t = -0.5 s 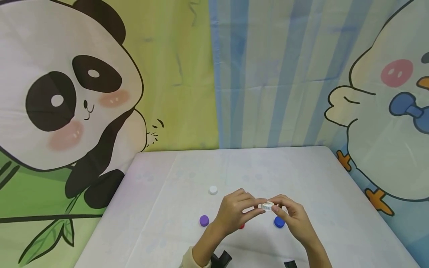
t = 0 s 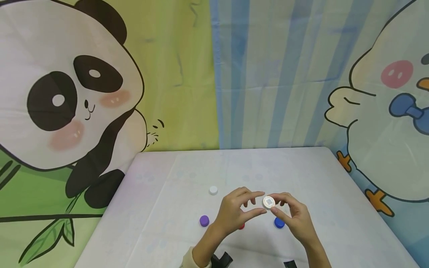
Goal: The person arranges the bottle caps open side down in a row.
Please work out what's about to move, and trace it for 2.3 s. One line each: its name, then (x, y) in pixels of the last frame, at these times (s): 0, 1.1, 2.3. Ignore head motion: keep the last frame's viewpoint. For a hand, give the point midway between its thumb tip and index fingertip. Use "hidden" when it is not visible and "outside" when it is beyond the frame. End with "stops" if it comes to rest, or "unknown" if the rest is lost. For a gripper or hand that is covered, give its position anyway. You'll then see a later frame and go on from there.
white bottle cap with printed logo: (269, 202) (278, 187) (272, 195)
left hand: (264, 204) (277, 188) (270, 197)
right hand: (270, 204) (280, 189) (272, 197)

